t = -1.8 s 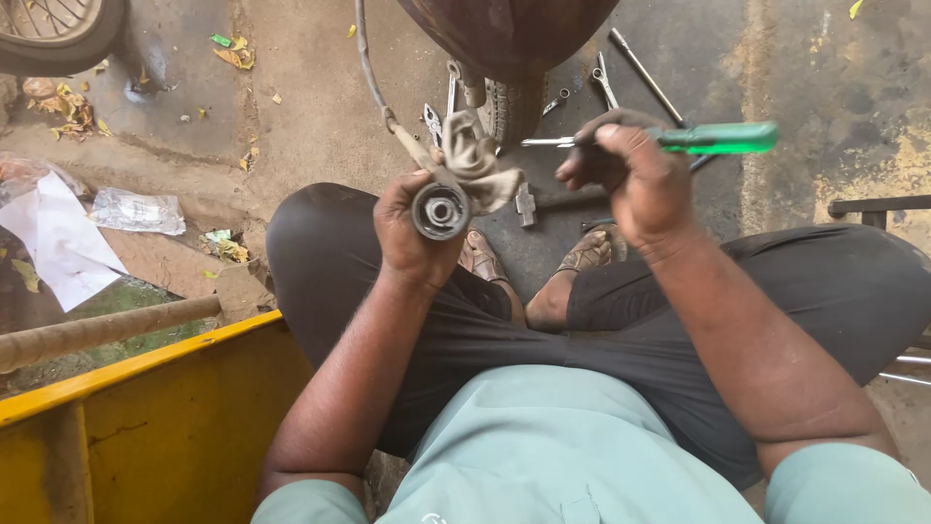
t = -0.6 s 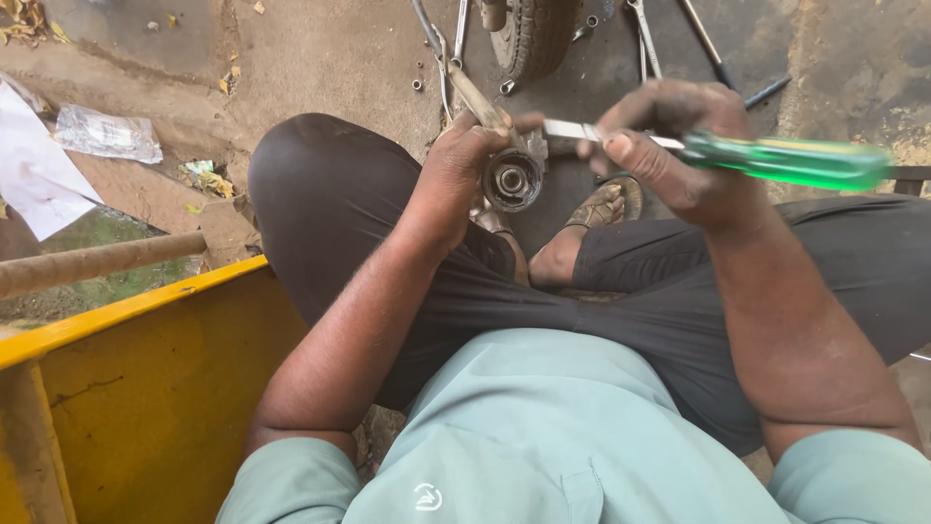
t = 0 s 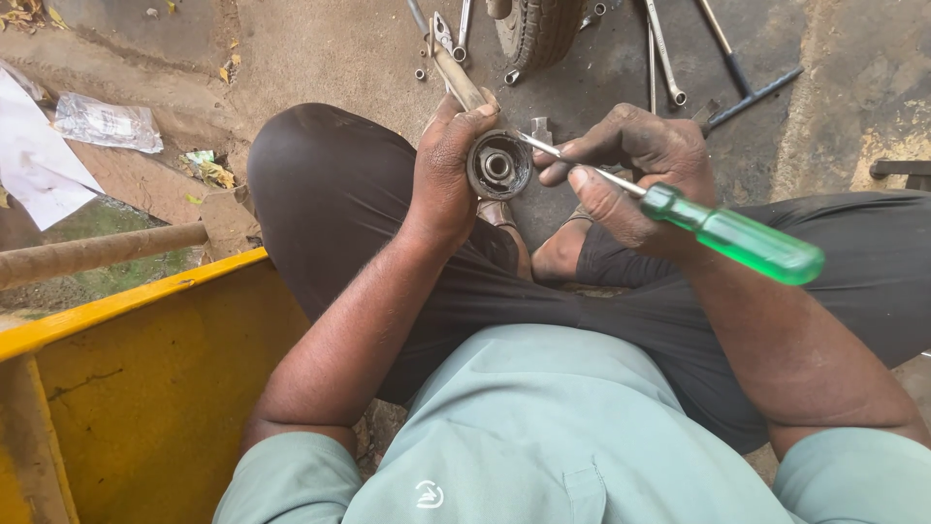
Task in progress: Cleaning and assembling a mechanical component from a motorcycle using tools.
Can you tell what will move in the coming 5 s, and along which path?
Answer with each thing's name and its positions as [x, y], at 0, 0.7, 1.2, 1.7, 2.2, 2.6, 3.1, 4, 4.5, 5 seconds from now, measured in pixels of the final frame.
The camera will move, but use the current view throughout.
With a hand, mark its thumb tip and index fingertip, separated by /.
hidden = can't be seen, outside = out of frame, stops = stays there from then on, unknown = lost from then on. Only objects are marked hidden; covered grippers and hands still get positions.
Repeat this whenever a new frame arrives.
green-handled screwdriver: [666, 205] [662, 216] [648, 212] [668, 215] [673, 213] [705, 185] [673, 105] [634, 102] [634, 84] [630, 83]
round metal speedometer drive with cable: [498, 164] [494, 165] [496, 167] [504, 170] [502, 175] [506, 172] [509, 174] [511, 180] stops
left hand: [478, 109]/[495, 98] [475, 110]/[493, 99] [477, 114]/[493, 100] [488, 116]/[498, 105] [488, 120]/[501, 102] [489, 115]/[500, 100] [494, 117]/[498, 92] [500, 128]/[502, 114] stops
right hand: [580, 174]/[568, 160] [580, 187]/[570, 179] [568, 183]/[559, 166] [576, 182]/[570, 173] [592, 177]/[588, 172] [594, 151]/[600, 126] [566, 148]/[568, 137] [552, 155]/[567, 164] [557, 146]/[566, 159] [556, 146]/[562, 162]

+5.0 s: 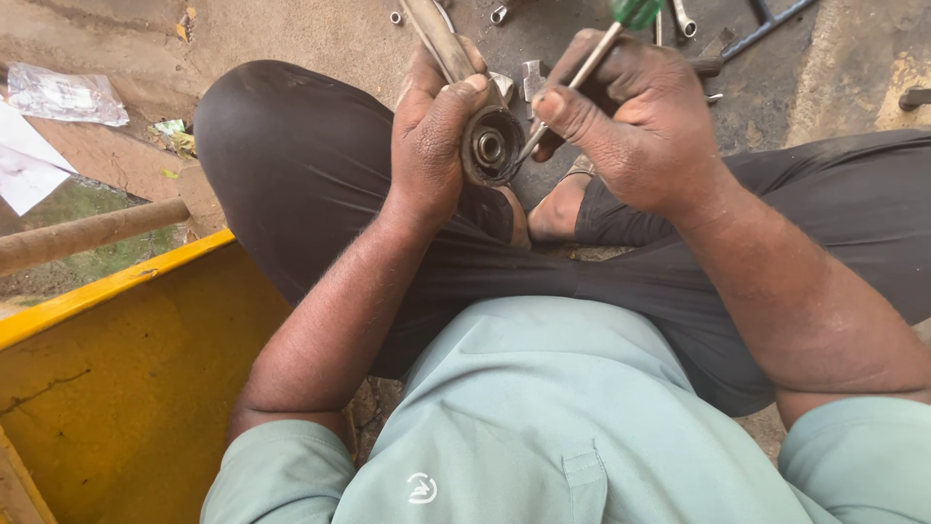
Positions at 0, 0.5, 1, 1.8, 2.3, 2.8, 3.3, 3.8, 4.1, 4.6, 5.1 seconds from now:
green-handled screwdriver: [623, 22] [621, 31] [661, 14] hidden hidden hidden outside [453, 65] [452, 42] [502, 66] [492, 34]
round metal speedometer drive with cable: [492, 147] [488, 151] [472, 147] [456, 126] [468, 122] [427, 90] [461, 91] [456, 97] [459, 92] [436, 82] [468, 115]
dirty beige rag: [500, 87] [500, 87] [500, 87] hidden hidden [493, 111] [507, 89] [450, 110] [454, 94] [530, 150] [484, 95]
left hand: [472, 85]/[477, 61] [469, 86]/[483, 61] [456, 80]/[481, 54] [427, 72]/[445, 57] [439, 82]/[451, 83] [392, 38]/[411, 45] [425, 43]/[439, 46] [444, 45]/[460, 43] [437, 52]/[459, 44] [407, 50]/[418, 27] [450, 66]/[462, 43]
right hand: [538, 104]/[547, 122] [531, 126]/[528, 130] [639, 18]/[631, 31] [516, 149]/[511, 144] [467, 152]/[458, 127] [491, 71]/[478, 79] [535, 59]/[509, 55] [442, 107]/[433, 93] [454, 83]/[454, 67] [522, 107]/[507, 92] [483, 83]/[473, 47]

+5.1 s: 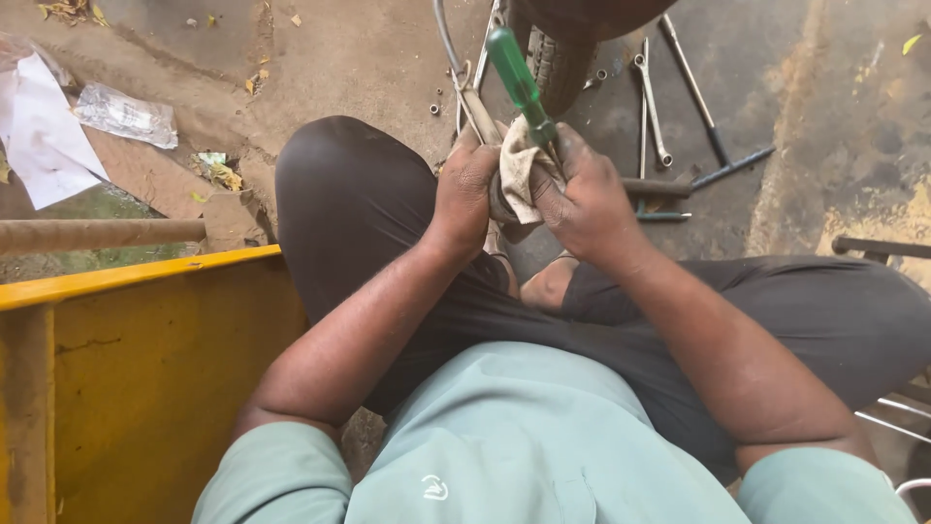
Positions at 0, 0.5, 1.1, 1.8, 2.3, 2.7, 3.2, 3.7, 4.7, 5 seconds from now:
green-handled screwdriver: [541, 128] [545, 146] [520, 210] [604, 155] [531, 232] [616, 162] [578, 157] [534, 229] [545, 173] [516, 211]
dirty beige rag: [522, 172] [540, 251] [516, 155] [552, 159] [509, 169] [543, 168] [544, 178] [524, 152] [527, 147] [526, 158]
left hand: [497, 148]/[509, 134] [475, 132]/[488, 113] [506, 136]/[509, 129] [488, 135]/[504, 140] [494, 130]/[511, 132] [493, 139]/[509, 134] [517, 132]/[516, 134] [498, 128]/[527, 141] [491, 145]/[508, 156] [461, 124]/[487, 125]
right hand: [529, 160]/[524, 135] [550, 223]/[532, 217] [501, 222]/[503, 198] [559, 174]/[560, 154] [529, 220]/[515, 208] [563, 176]/[564, 160] [546, 145]/[555, 132] [510, 187]/[530, 156] [516, 153]/[522, 134] [503, 187]/[516, 164]

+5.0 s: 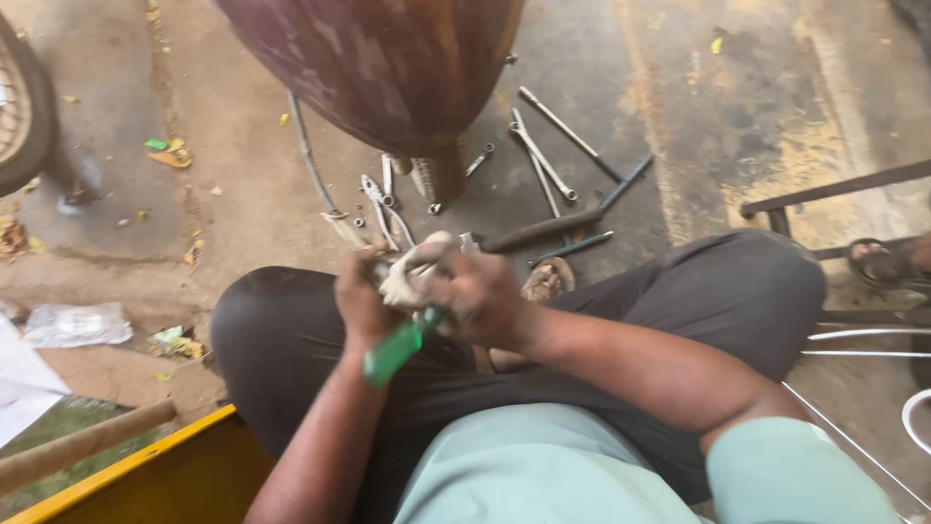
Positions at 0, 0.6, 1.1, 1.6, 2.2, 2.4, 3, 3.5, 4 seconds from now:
green-handled screwdriver: [425, 320] [417, 334] [439, 180] [442, 314] [437, 360] [454, 331] [434, 311] [419, 346] [502, 159]
round metal speedometer drive with cable: hidden hidden [428, 284] [424, 282] [419, 279] [419, 279] [408, 267] [426, 263] [445, 259]
dirty beige rag: [417, 272] [401, 279] [454, 251] [411, 278] [416, 318] [430, 297] [417, 270] [404, 273] [413, 251]
left hand: [365, 251]/[389, 243] [368, 252]/[395, 254] [401, 252]/[422, 250] [380, 248]/[408, 255] [385, 251]/[406, 255] [389, 252]/[410, 255] [368, 235]/[400, 241] [377, 236]/[410, 234] [405, 241]/[426, 237]
right hand: [407, 302]/[410, 282] [385, 319]/[393, 263] [453, 241]/[453, 233] [399, 310]/[401, 260] [401, 344]/[407, 316] [405, 328]/[413, 291] [400, 311]/[408, 263] [407, 319]/[396, 310] [484, 175]/[487, 140]

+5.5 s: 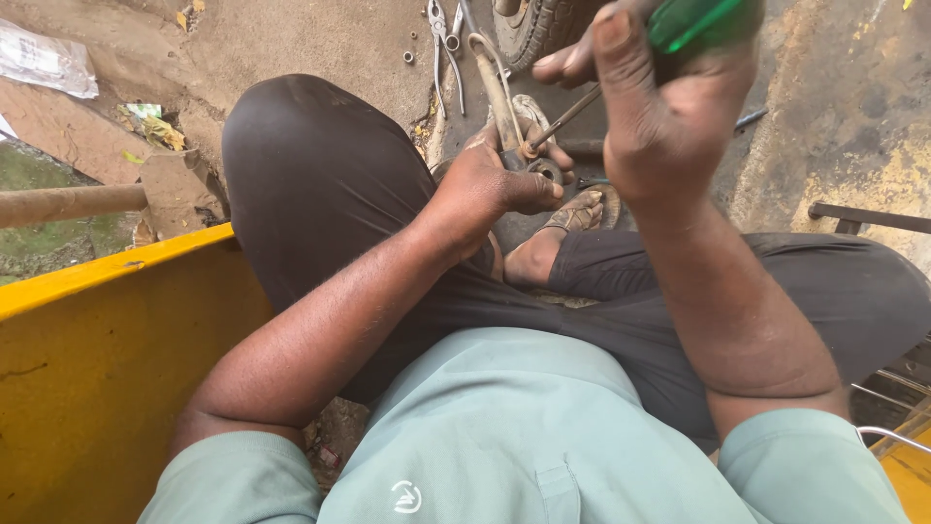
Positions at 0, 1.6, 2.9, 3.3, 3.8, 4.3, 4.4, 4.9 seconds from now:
green-handled screwdriver: [640, 58] hidden [617, 123] [612, 127] [603, 114] [622, 128] [612, 121] [618, 118]
round metal speedometer drive with cable: [541, 175] [499, 187] stops
left hand: [554, 191]/[546, 142] [478, 99]/[501, 148] [479, 108]/[492, 154] [481, 110]/[495, 157] [467, 102]/[491, 152] [471, 112]/[491, 153] stops

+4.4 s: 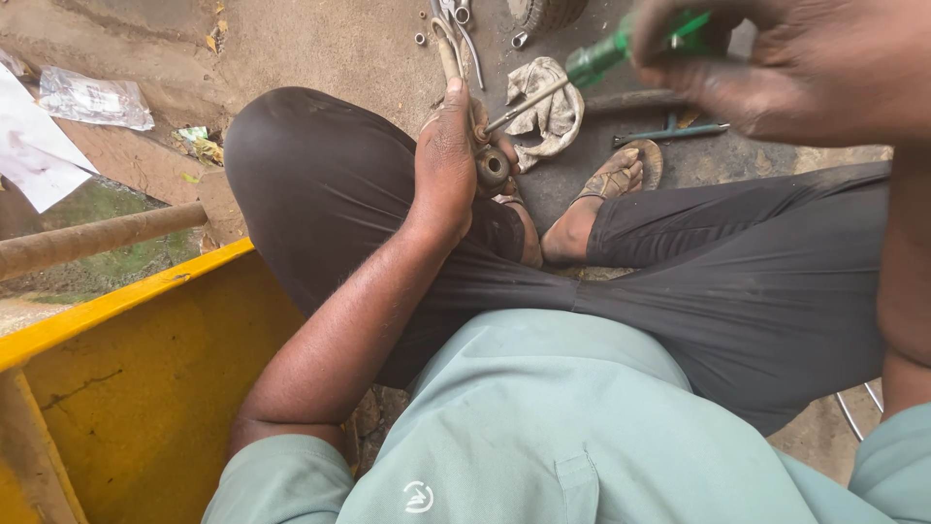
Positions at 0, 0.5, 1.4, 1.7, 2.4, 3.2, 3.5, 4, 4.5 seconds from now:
green-handled screwdriver: [586, 65] [604, 58] [595, 51] [586, 48] [581, 56] [571, 47] [563, 55] [582, 54] [580, 46]
left hand: [451, 83]/[485, 120] [454, 81]/[487, 122] [451, 80]/[482, 101] [444, 82]/[480, 99] [469, 90]/[476, 107] [473, 87]/[480, 102] [474, 88]/[481, 103] [477, 87]/[482, 100] [480, 81]/[485, 94]
right hand: [635, 89]/[643, 66] [645, 75]/[668, 63] [649, 48]/[700, 76] [636, 44]/[672, 56] [608, 42]/outside [599, 68]/outside [601, 67]/outside [604, 41]/outside [606, 42]/outside

